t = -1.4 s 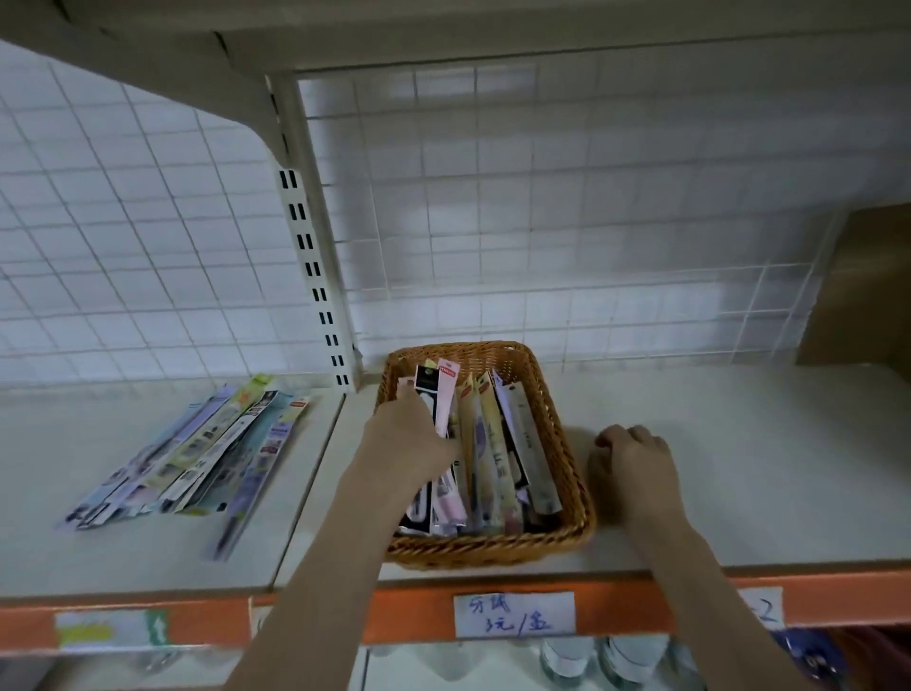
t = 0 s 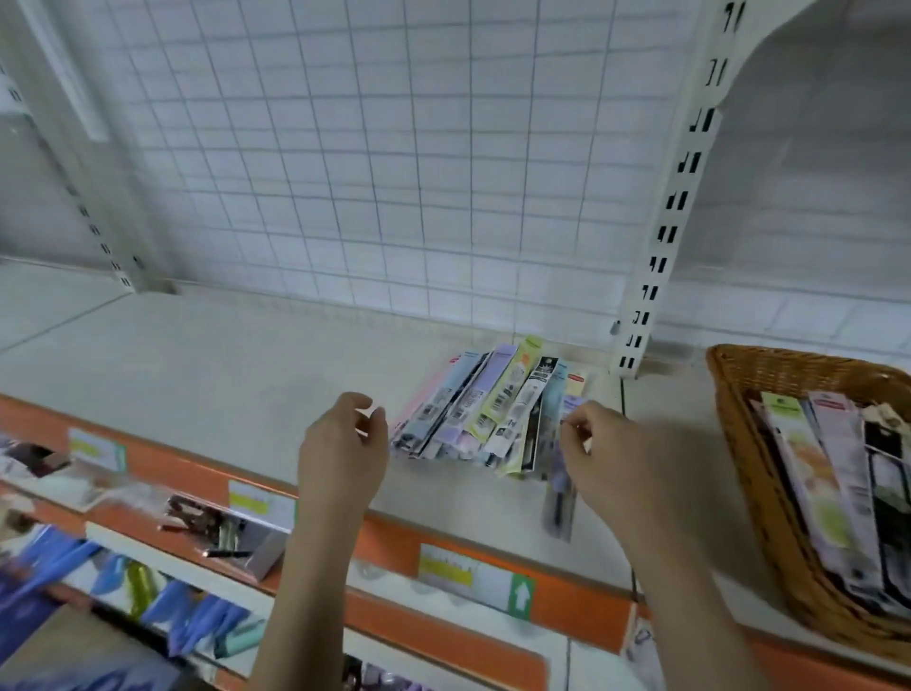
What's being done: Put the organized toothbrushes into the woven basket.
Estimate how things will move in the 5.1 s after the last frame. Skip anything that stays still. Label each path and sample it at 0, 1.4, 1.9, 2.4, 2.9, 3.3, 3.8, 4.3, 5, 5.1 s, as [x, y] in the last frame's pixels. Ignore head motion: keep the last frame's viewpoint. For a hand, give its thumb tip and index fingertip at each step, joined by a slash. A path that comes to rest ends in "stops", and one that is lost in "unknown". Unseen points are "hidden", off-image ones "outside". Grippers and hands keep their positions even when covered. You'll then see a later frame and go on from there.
bunch of packaged toothbrushes with purple, green and blue packs: [458, 403] [464, 402] [408, 381] [385, 363] [380, 369] [379, 368] [383, 367] [388, 345] [429, 330] [441, 329]
bunch of packaged toothbrushes with yellow, white and blue packs: [534, 425] [534, 425] [510, 420] [486, 415] [493, 414] [533, 420] [553, 418] [576, 304] [564, 338] [576, 334]
left hand: [374, 402]/[364, 394] [461, 413]/[436, 382] [413, 384]/[400, 375] [389, 367]/[376, 360] [383, 369]/[371, 360] [386, 371]/[370, 363] [393, 373]/[381, 361] [403, 365]/[397, 331] [444, 357]/[428, 326] [457, 357]/[441, 325]
right hand: [570, 416]/[567, 422] [569, 421]/[573, 426] [522, 390]/[583, 408] [444, 359]/[540, 365] [457, 401]/[528, 369] [522, 415]/[568, 383] [550, 414]/[571, 391] [573, 315]/[634, 269] [556, 389]/[587, 359] [563, 385]/[593, 362]

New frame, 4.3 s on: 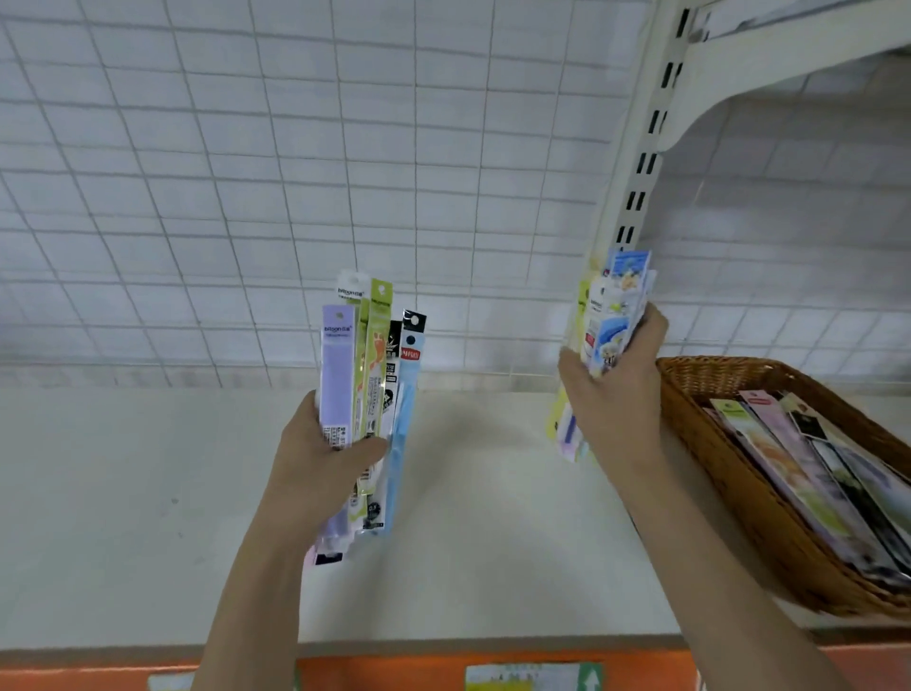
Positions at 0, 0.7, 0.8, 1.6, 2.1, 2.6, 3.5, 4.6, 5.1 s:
bunch of packaged toothbrushes with purple, green and blue packs: [360, 420] [409, 394] [428, 392] [652, 413] [718, 468] [829, 434] [855, 472] [873, 467] [865, 466]
bunch of packaged toothbrushes with yellow, white and blue packs: [604, 353] [581, 386] [600, 382] outside outside outside stops
left hand: [381, 441]/[366, 400] [430, 421]/[409, 389] [447, 419]/[432, 388] [677, 434]/[653, 405] [731, 478]/[724, 473] [875, 423]/[812, 372] [876, 427]/[805, 393] [891, 455]/[895, 419] [870, 452]/[860, 362]
right hand: [567, 356]/[618, 305] [547, 433]/[571, 396] [558, 428]/[580, 399] [823, 452]/[835, 419] [829, 421]/[794, 398] outside/[892, 427] [904, 488]/[878, 475] [885, 499]/[870, 480] [894, 493]/[877, 478]

